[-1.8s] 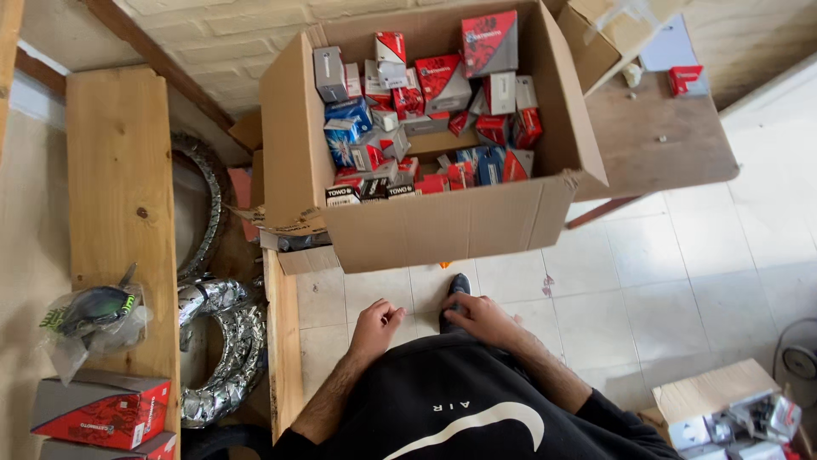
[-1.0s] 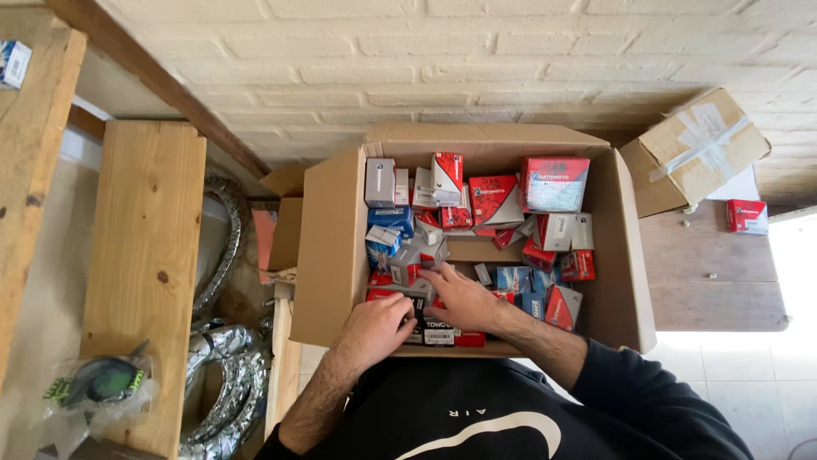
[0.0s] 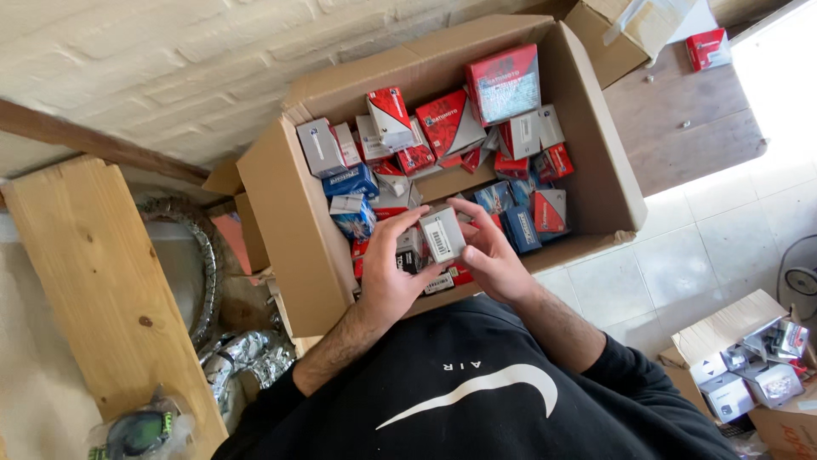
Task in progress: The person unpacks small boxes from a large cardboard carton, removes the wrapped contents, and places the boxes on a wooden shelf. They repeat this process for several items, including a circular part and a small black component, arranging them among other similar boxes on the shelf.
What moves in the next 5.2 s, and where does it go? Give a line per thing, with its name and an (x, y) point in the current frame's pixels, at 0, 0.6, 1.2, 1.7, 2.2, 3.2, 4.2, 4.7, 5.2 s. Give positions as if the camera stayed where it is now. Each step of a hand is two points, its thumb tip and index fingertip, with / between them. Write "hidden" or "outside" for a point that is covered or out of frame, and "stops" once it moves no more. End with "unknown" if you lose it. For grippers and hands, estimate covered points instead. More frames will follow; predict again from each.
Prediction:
small grey and red box: (442, 235) (594, 272) (677, 296) (653, 287) (666, 287) (727, 249) (647, 263) (566, 275) (552, 240)
left hand: (455, 263)/(420, 216) (631, 310)/(646, 266) (776, 354)/(783, 299) (706, 294)/(711, 277) (723, 310)/(769, 290) (793, 275)/(791, 256) (651, 284)/(640, 261) (533, 288)/(535, 263) (536, 260)/(537, 243)
right hand: (467, 249)/(451, 198) (648, 326)/(635, 237) (763, 335)/(751, 282) (718, 289)/(694, 273) (743, 282)/(702, 273) (795, 220)/(744, 221) (679, 277)/(667, 242) (582, 299)/(579, 248) (582, 234)/(567, 197)

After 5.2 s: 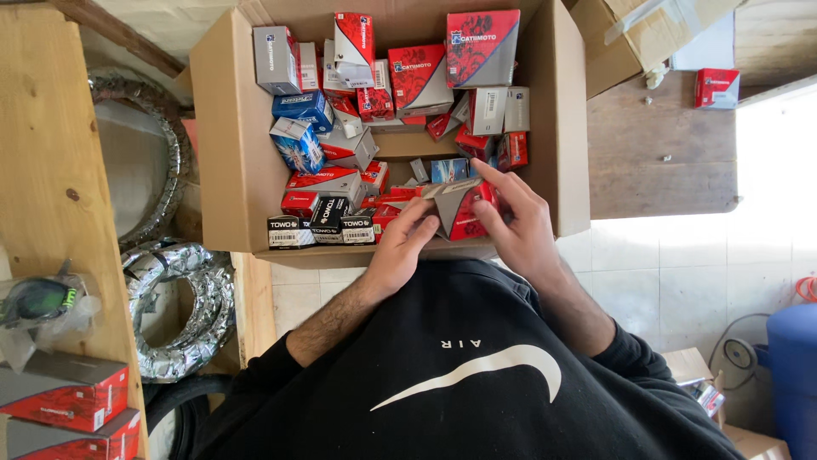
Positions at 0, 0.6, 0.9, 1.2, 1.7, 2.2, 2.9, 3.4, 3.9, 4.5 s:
small grey and red box: (462, 210) (468, 186) (474, 174) (452, 182) (438, 189) (433, 216) (420, 204) stops
black relay with brass terminals: hidden hidden (418, 182) (382, 175) (361, 180) (377, 190) (381, 194) (377, 192) (378, 193) (397, 193)
left hand: (436, 222)/(447, 208) (438, 199)/(434, 183) (407, 175)/(419, 161) (378, 184)/(386, 158) (342, 177)/(367, 151) (355, 165)/(395, 175) (356, 176)/(401, 177) (351, 177)/(394, 179) (352, 176)/(395, 181) (383, 182)/(404, 184)
right hand: (473, 201)/(470, 159) (489, 174)/(476, 143) (495, 162)/(489, 141) (477, 186)/(502, 149) (440, 216)/(458, 140) (454, 224)/(448, 208) (378, 195)/(385, 181) (379, 190)/(375, 182) (387, 190)/(382, 186) (416, 181)/(411, 170)

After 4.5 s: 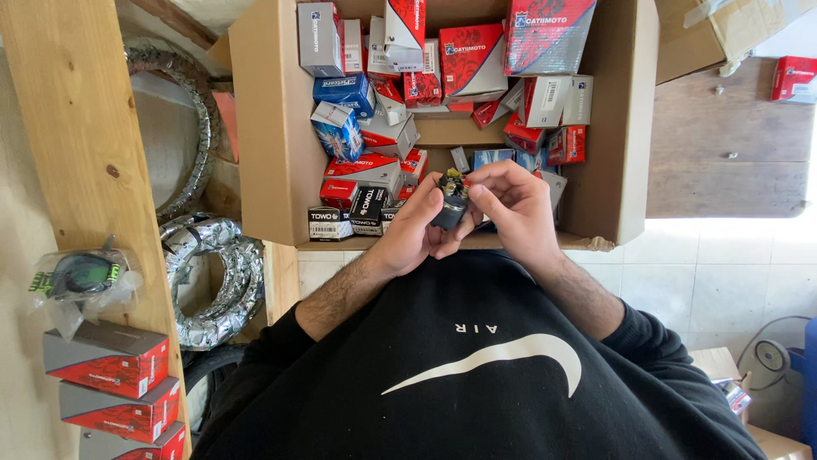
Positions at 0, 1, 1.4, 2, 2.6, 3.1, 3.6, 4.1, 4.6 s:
black relay with brass terminals: (451, 199) (428, 185) (433, 193) (446, 201) (445, 202) (443, 196) (441, 192) (443, 192) (450, 199)
left hand: (437, 188)/(457, 189) (427, 192)/(437, 165) (437, 207)/(436, 170) (455, 221)/(447, 181) (431, 182)/(458, 186) (453, 204)/(441, 177) (446, 200)/(438, 174) (436, 195)/(439, 173) (424, 187)/(444, 177)
right hand: (471, 188)/(467, 176) (474, 209)/(465, 189) (460, 223)/(448, 177) (467, 195)/(459, 184) (449, 206)/(455, 191) (464, 196)/(461, 179) (457, 206)/(464, 173) (451, 203)/(459, 176) (443, 220)/(454, 171)

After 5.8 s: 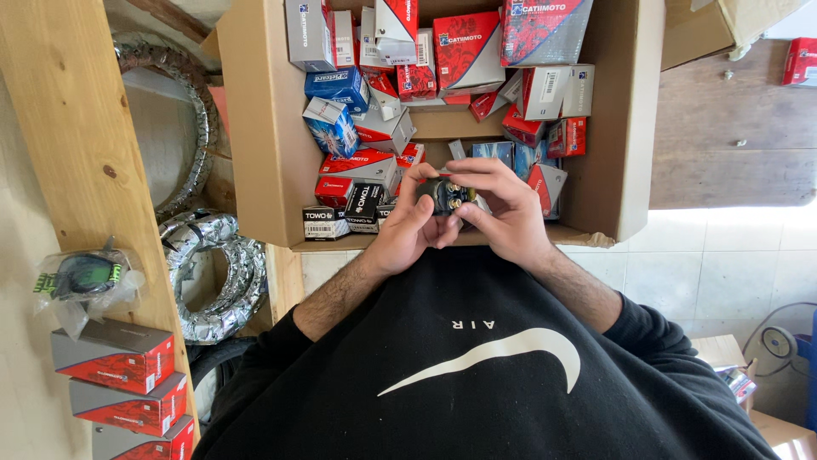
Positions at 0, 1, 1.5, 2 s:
small grey and red box: (474, 207) (475, 205) (442, 189) (444, 207)
black relay with brass terminals: (444, 197) (528, 179) (487, 197) (518, 190)
left hand: (426, 195)/(435, 176) (456, 210)/(453, 194) (437, 190)/(456, 191) (457, 229)/(425, 204)
right hand: (445, 206)/(446, 174) (522, 175)/(511, 161) (456, 215)/(461, 187) (500, 199)/(504, 172)

